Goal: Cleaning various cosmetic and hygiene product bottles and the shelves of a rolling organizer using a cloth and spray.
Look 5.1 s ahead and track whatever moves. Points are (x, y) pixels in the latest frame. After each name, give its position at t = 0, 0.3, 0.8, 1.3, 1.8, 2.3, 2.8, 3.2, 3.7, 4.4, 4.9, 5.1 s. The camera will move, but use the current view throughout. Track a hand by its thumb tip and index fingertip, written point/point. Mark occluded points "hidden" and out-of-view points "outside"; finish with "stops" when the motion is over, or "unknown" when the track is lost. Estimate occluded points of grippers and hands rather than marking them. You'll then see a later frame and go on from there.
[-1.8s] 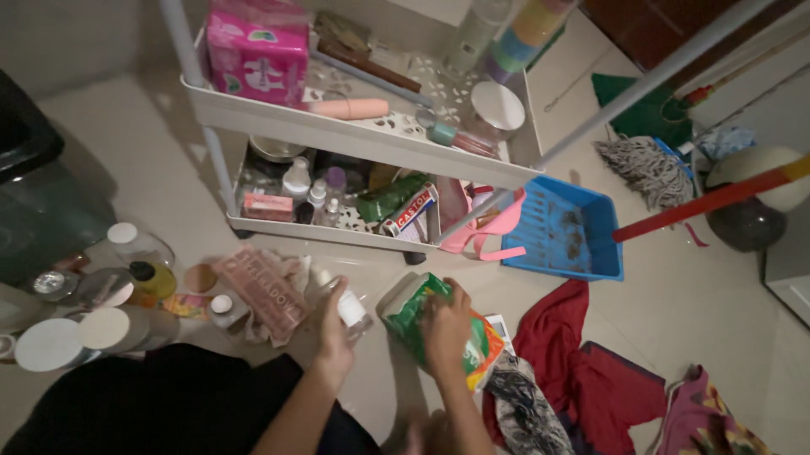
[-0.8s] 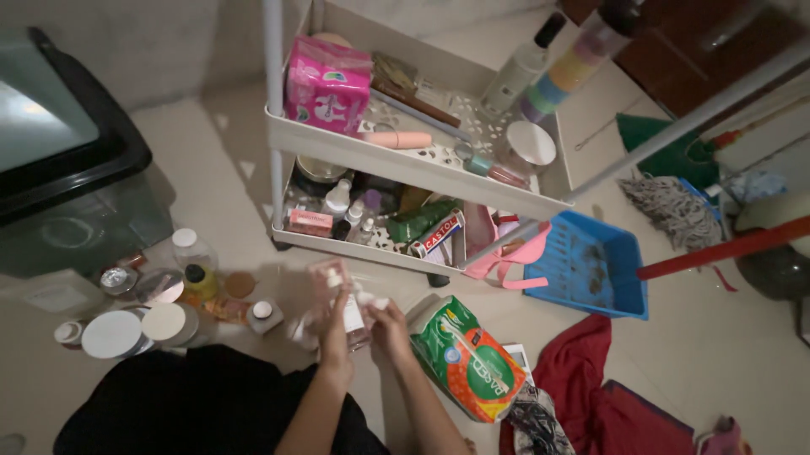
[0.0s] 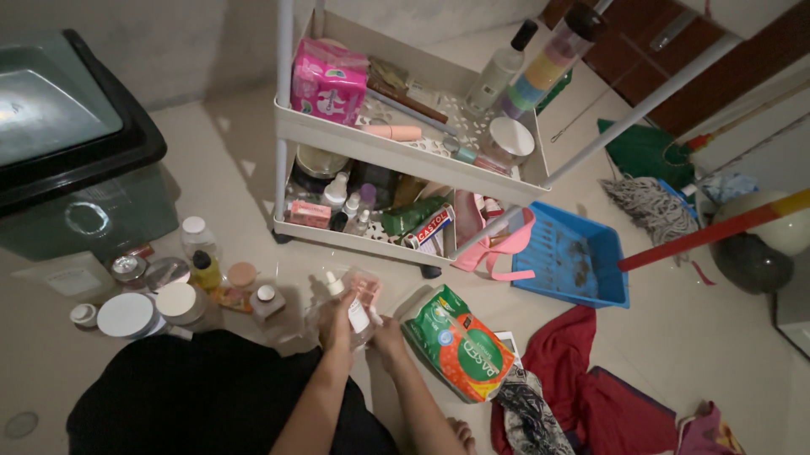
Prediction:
clear bottle with white label and white nozzle: (352, 311) (346, 309) (361, 317) (346, 311) (327, 300) (386, 303) (390, 319) (394, 321) (400, 315) (403, 324) (387, 305) (399, 307)
crumpled white wipe: (376, 317) (379, 303) (389, 304) (385, 302) (425, 305) (424, 287) (400, 309) (411, 311) (426, 330) (411, 294) (420, 318) (426, 272)
pink eyeshadow palette: (361, 293) (353, 289) (357, 290) (341, 284) (369, 296) stops
clear plastic eyeshadow sleeve: (321, 316) (310, 314) (318, 305) (312, 296) stops
left hand: (351, 291)/(352, 296) (339, 286)/(346, 287) (358, 290)/(368, 304) (342, 290)/(347, 290) (334, 282)/(305, 289) (402, 320)/(370, 287) (384, 321)/(375, 294) (395, 325)/(385, 296) (410, 334)/(387, 293) (414, 344)/(404, 298) (401, 329)/(382, 287) (418, 341)/(395, 282)
right hand: (366, 318)/(361, 320) (372, 292)/(365, 289) (378, 301)/(388, 296) (381, 287)/(375, 285) (411, 298)/(426, 293) (418, 306)/(422, 289) (390, 306)/(398, 293) (400, 316)/(406, 304) (418, 322)/(421, 319) (431, 300)/(417, 290) (438, 315)/(429, 318) (448, 288)/(429, 296)

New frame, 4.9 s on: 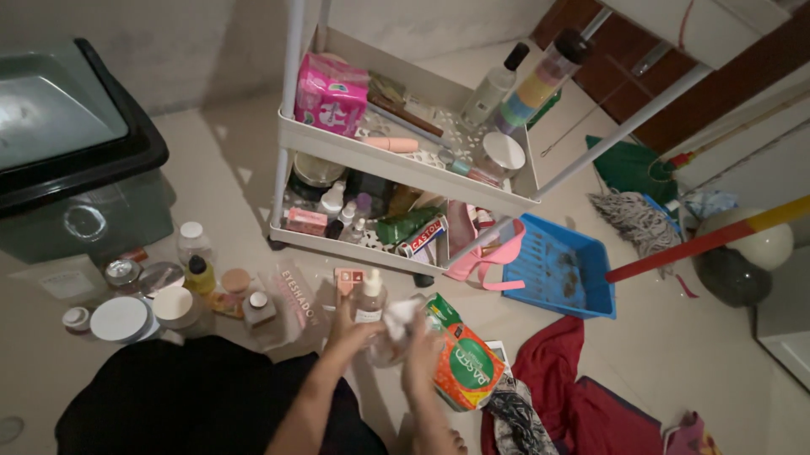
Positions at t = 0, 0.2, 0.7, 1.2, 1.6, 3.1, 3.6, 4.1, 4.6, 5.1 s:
clear bottle with white label and white nozzle: (370, 303) (380, 304) (372, 303) (374, 298) (359, 293) (383, 308) (376, 289) (369, 289) (361, 299) (366, 297)
crumpled white wipe: (401, 316) (407, 273) (398, 301) (385, 329) (389, 291) (403, 295) (412, 299) (383, 277) (387, 300) (392, 321)
left hand: (383, 326)/(365, 287) (398, 336)/(377, 281) (381, 324)/(373, 288) (387, 328)/(374, 297) (374, 303)/(365, 290) (395, 332)/(384, 307) (385, 308)/(372, 272) (366, 299)/(359, 270) (361, 297)/(353, 279) (357, 306)/(353, 284)
right hand: (418, 313)/(410, 316) (428, 288)/(410, 296) (371, 312)/(381, 299) (372, 315)/(372, 302) (365, 296)/(374, 283) (391, 326)/(384, 293) (389, 303)/(398, 289) (373, 287)/(381, 269) (360, 287)/(367, 274) (365, 286)/(376, 283)

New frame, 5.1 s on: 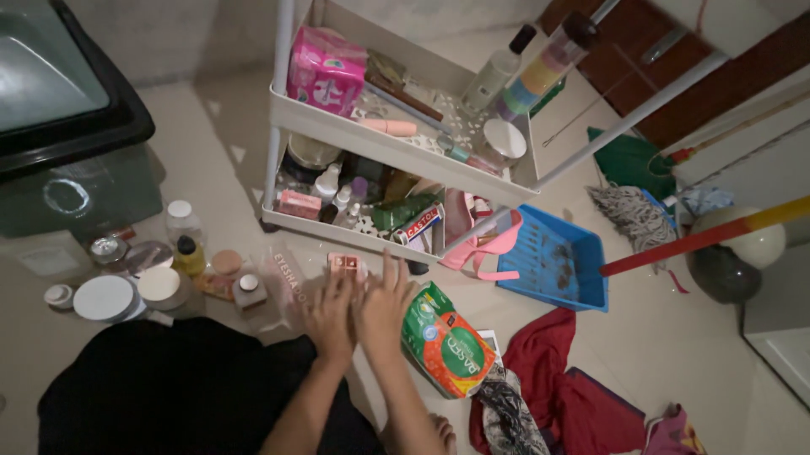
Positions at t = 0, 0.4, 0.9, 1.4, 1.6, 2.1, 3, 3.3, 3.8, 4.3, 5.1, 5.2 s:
clear bottle with white label and white nozzle: (357, 289) (362, 287) (364, 293) (346, 282) (339, 278) (320, 279) (332, 285) (322, 294) (325, 292) (351, 291) (333, 280) (331, 277)
crumpled white wipe: (383, 315) (385, 332) (387, 285) (338, 268) (360, 296) (344, 293) (348, 266) (338, 279) (339, 275) (359, 348) (342, 295) (336, 292)
left hand: (348, 297)/(345, 275) (377, 302)/(350, 266) (383, 308)/(366, 277) (334, 283)/(362, 276) (326, 277)/(355, 270) (312, 268)/(347, 268) (329, 264)/(350, 269) (306, 267)/(338, 271) (313, 267)/(330, 263) (347, 269)/(349, 265) (309, 267)/(345, 261) (308, 267)/(344, 258)
right hand: (357, 279)/(368, 276) (433, 293)/(417, 285) (383, 291)/(379, 298) (336, 287)/(347, 253) (327, 329)/(334, 302) (331, 312)/(332, 297) (341, 279)/(341, 268) (338, 299)/(347, 281) (342, 282)/(342, 271) (373, 286)/(352, 288) (331, 321)/(342, 283) (326, 316)/(338, 274)

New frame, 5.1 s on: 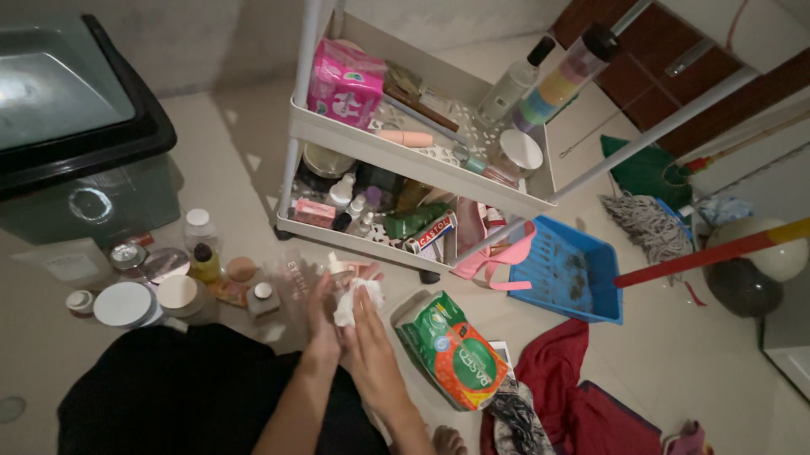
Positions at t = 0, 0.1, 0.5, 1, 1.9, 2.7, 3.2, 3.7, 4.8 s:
clear bottle with white label and white nozzle: (348, 286) (346, 283) (382, 301) (392, 303) (367, 294) (364, 292) (360, 288) (361, 288) (384, 320)
crumpled white wipe: (358, 301) (352, 298) (411, 282) (444, 284) (399, 279) (390, 289) (377, 288) (389, 272) (433, 251)
left hand: (325, 273)/(359, 266) (324, 273)/(359, 263) (375, 287)/(364, 290) (404, 325)/(379, 266) (384, 316)/(373, 279) (378, 313)/(369, 276) (375, 308)/(365, 277) (375, 312)/(364, 278) (391, 322)/(383, 279)
right hand: (347, 327)/(358, 289) (342, 322)/(354, 281) (380, 278)/(384, 270) (438, 271)/(436, 275) (388, 284)/(375, 287) (383, 303)/(384, 289) (370, 302)/(371, 290) (380, 286)/(381, 276) (446, 250)/(430, 242)

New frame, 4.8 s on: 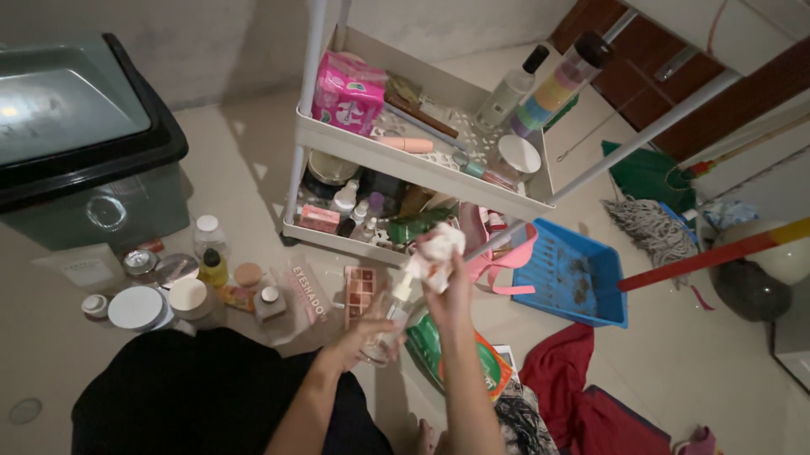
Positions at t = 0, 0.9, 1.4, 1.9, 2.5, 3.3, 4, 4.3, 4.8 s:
clear bottle with white label and white nozzle: (387, 324) (389, 305) (379, 307) (366, 309) (367, 305) (363, 295) (354, 290) (355, 285) (342, 283)
crumpled white wipe: (435, 255) (410, 261) (436, 271) (392, 259) (436, 289) (401, 312) (402, 322) (397, 280) (386, 285)
left hand: (395, 325)/(387, 284) (408, 324)/(366, 267) (394, 309)/(375, 279) (363, 293)/(379, 296) (364, 286)/(378, 290) (336, 271)/(367, 275) (330, 275)/(359, 272) (360, 276)/(356, 265) (328, 275)/(349, 270)
right hand: (447, 254)/(432, 246) (415, 266)/(400, 267) (407, 284)/(406, 275) (379, 267)/(373, 286) (432, 295)/(430, 284) (403, 319)/(393, 304) (410, 321)/(392, 317) (388, 292)/(388, 279) (378, 304)/(376, 296)

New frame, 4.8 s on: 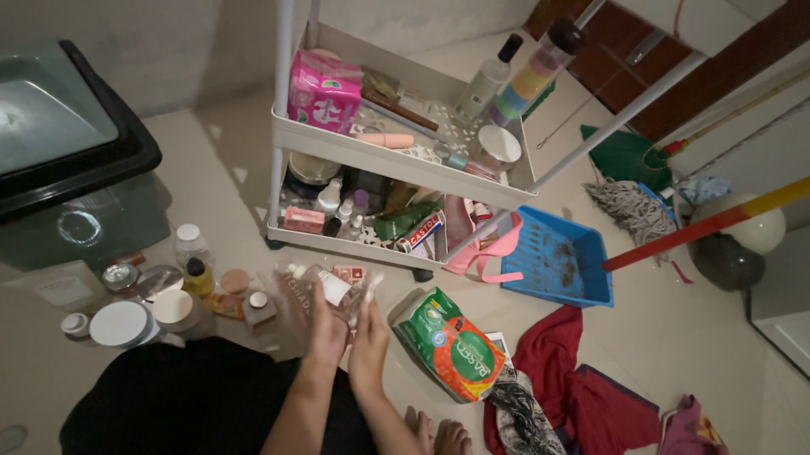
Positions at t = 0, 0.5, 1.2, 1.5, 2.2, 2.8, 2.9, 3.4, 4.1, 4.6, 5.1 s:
clear bottle with white label and white nozzle: (329, 287) (332, 284) (421, 229) (480, 101) (481, 110) (475, 120) stops
crumpled white wipe: (372, 287) (378, 317) (394, 299) stops
amber pump bottle: (397, 197) (397, 197) hidden hidden hidden hidden hidden (401, 216) (404, 193) (360, 278) (350, 276)
left hand: (315, 280)/(336, 274) (321, 276)/(331, 268) (438, 252)/(413, 202) (461, 147)/(454, 74) (417, 130)/(435, 126) (417, 123)/(427, 102) (431, 109)/(441, 90) (370, 281)/(370, 266) (378, 264)/(379, 236) (381, 302)/(339, 260) (374, 305)/(352, 273)
right hand: (367, 307)/(365, 298) (399, 301)/(383, 301) (452, 251)/(463, 223) (483, 109)/(506, 70) (466, 107)/(508, 94) (483, 135)/(502, 133) (437, 194)/(446, 188) (416, 190)/(421, 186) (428, 197)/(423, 173) (380, 261)/(375, 239) (393, 311)/(393, 302)

